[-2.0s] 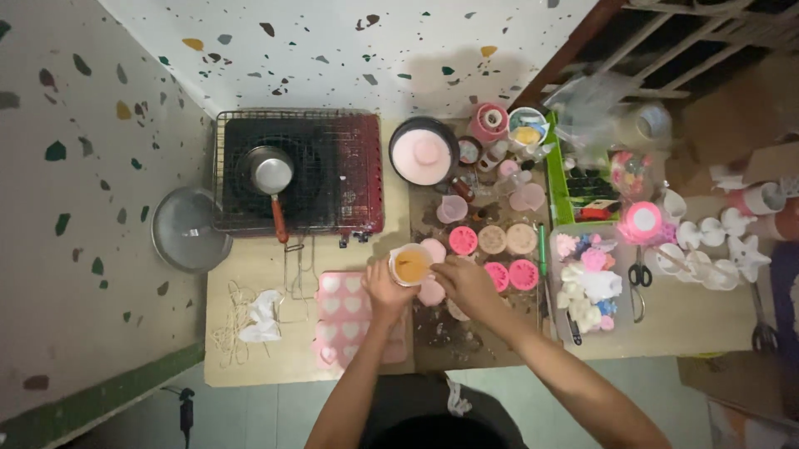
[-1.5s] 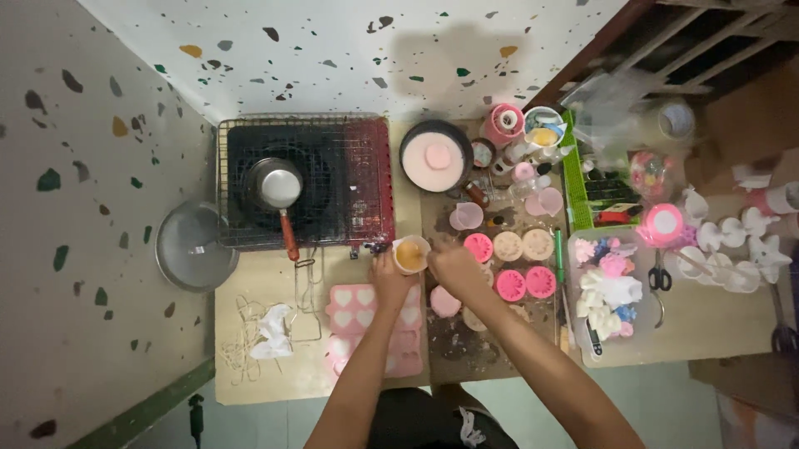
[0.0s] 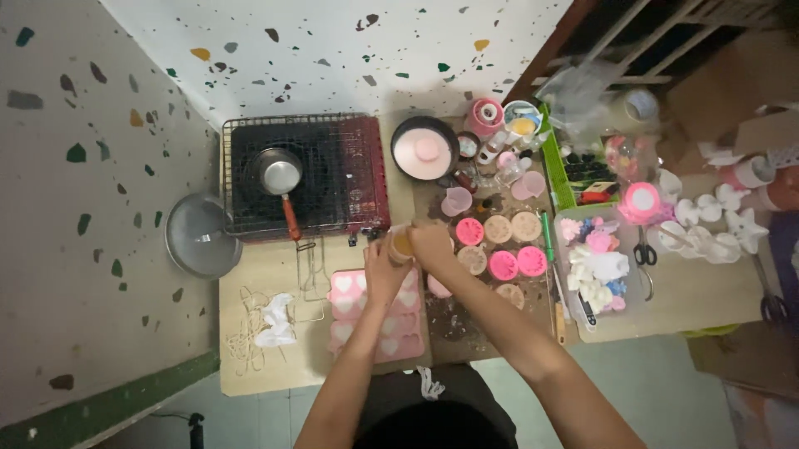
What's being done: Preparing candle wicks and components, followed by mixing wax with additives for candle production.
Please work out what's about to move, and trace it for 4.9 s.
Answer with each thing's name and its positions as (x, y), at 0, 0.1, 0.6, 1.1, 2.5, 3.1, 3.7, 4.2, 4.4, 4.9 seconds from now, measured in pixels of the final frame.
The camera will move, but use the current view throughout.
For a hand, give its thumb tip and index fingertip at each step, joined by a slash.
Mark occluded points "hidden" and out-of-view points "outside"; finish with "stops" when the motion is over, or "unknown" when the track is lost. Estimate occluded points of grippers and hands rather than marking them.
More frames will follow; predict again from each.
left hand: (413, 261)/(389, 231) (410, 262)/(391, 232) (404, 262)/(390, 239) (404, 271)/(388, 236) (328, 324)/(335, 319) (348, 313)/(350, 306) (314, 316)/(315, 314) (311, 315)/(320, 319) (309, 314)/(320, 318) (317, 314)/(326, 319)

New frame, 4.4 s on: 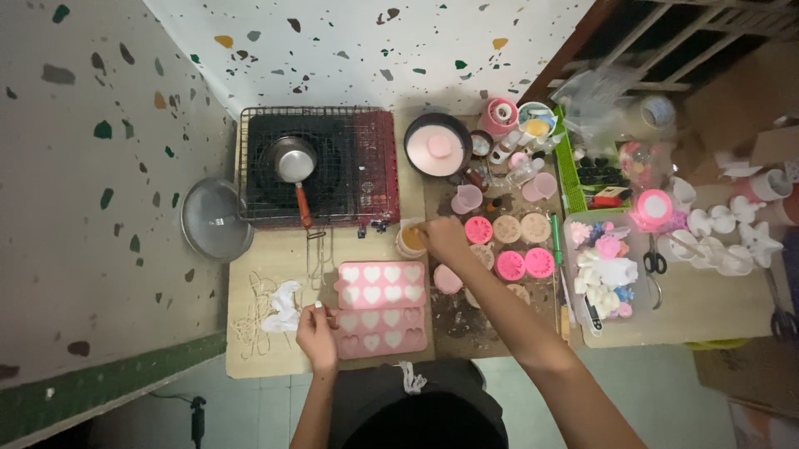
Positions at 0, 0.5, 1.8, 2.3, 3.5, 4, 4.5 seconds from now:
right hand: (419, 238)/(424, 235) (419, 235)/(423, 234) (418, 239)/(419, 234) (421, 237)/(426, 237) (421, 240)/(421, 237) (419, 239)/(419, 235) (423, 208)/(425, 193)

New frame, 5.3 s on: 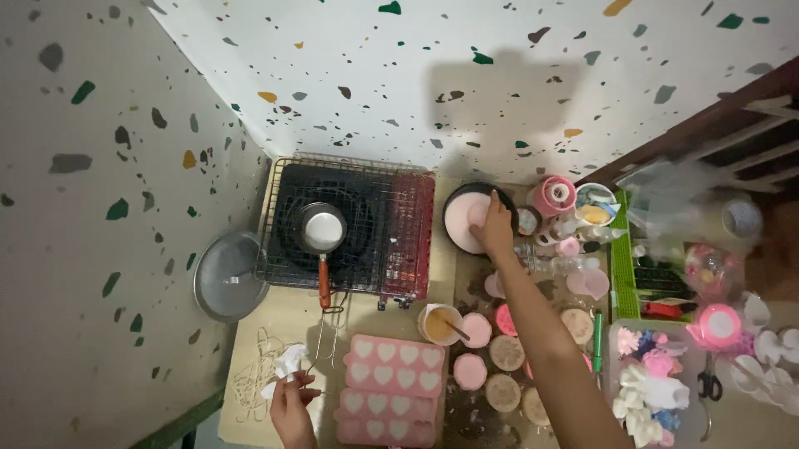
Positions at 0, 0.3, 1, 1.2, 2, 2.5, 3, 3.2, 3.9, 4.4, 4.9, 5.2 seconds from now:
thin stirring stick: (454, 329) (454, 329) (468, 331) (467, 321) (464, 316) (460, 323) (454, 320) (456, 319) stops
left hand: (292, 381)/(302, 373) (286, 378)/(298, 371) (333, 379)/(343, 374) (338, 385)/(348, 381) (341, 401)/(352, 397) (341, 401)/(351, 399) (345, 408)/(340, 395) (339, 412)/(327, 392) (339, 407)/(330, 389) (344, 403)/(348, 391) stops
right hand: (472, 228)/(495, 190) (480, 226)/(493, 192) (481, 352)/(490, 324) (483, 340)/(484, 330) (472, 328)/(475, 325) stops

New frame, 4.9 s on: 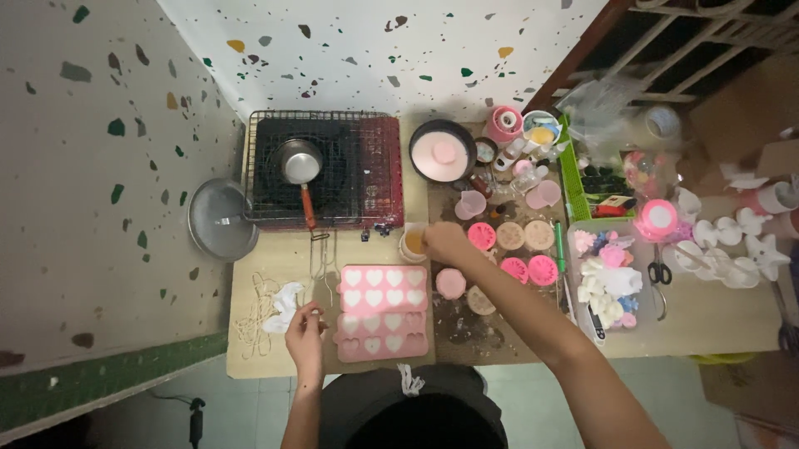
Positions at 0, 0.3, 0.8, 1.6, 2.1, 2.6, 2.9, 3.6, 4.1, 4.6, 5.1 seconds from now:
left hand: (312, 314)/(318, 305) (311, 314)/(317, 305) (310, 316)/(315, 305) (309, 315)/(314, 305) (310, 313)/(315, 304) (309, 316)/(314, 305) (307, 316)/(312, 305) (307, 314)/(313, 303) (310, 298)/(319, 287) (313, 279)/(323, 269) (323, 279)/(329, 269)

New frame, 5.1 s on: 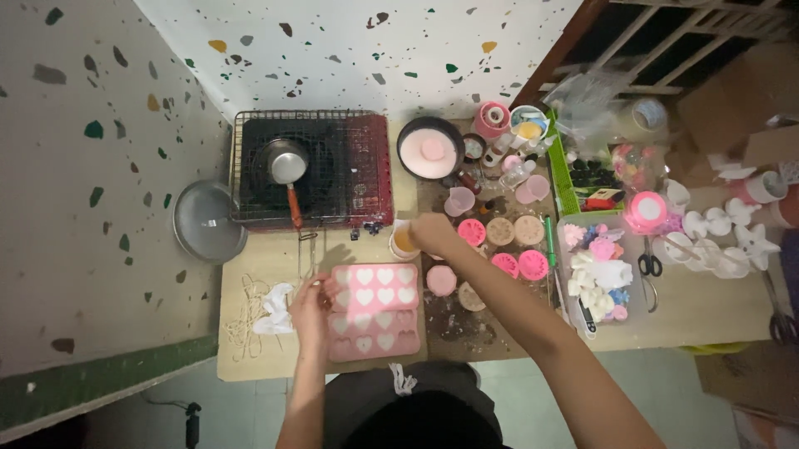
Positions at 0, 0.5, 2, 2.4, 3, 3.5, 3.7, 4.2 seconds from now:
plastic pouring cup of yellow wax in ribbed holder: (403, 241) (412, 239) (495, 292) (468, 280) (454, 185) stops
left hand: (318, 285)/(324, 275) (423, 266)/(396, 241) (457, 336)/(457, 294) (510, 338)/(438, 267) (459, 233)/(428, 170) (451, 231)/(427, 174) stops

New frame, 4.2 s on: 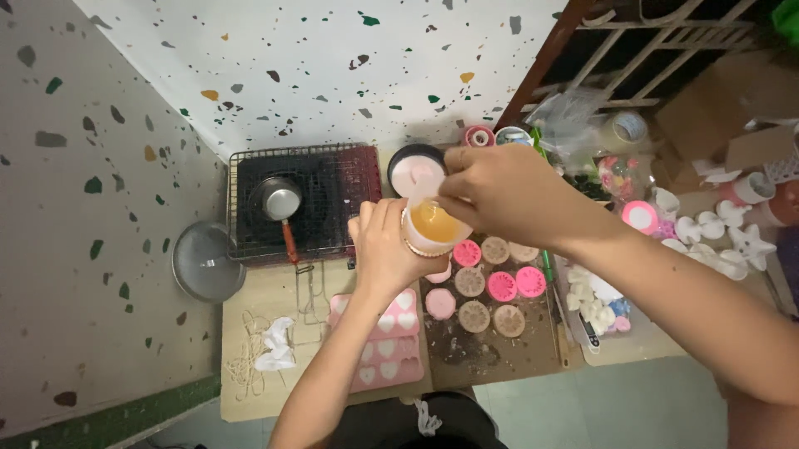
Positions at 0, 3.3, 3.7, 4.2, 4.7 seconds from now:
plastic pouring cup of yellow wax in ribbed holder: (434, 221) (499, 310) (450, 231) (444, 226) (439, 227)
thin stirring stick: (434, 211) (509, 291) (460, 237) (452, 229) (444, 229)
left hand: (443, 259)/(414, 206) (486, 313)/(441, 245) (459, 278)/(426, 212) (462, 269)/(420, 209) (456, 268)/(420, 210)
right hand: (445, 211)/(455, 210) (543, 318)/(530, 296) (470, 236)/(479, 224) (459, 225)/(467, 219) (456, 232)/(456, 224)

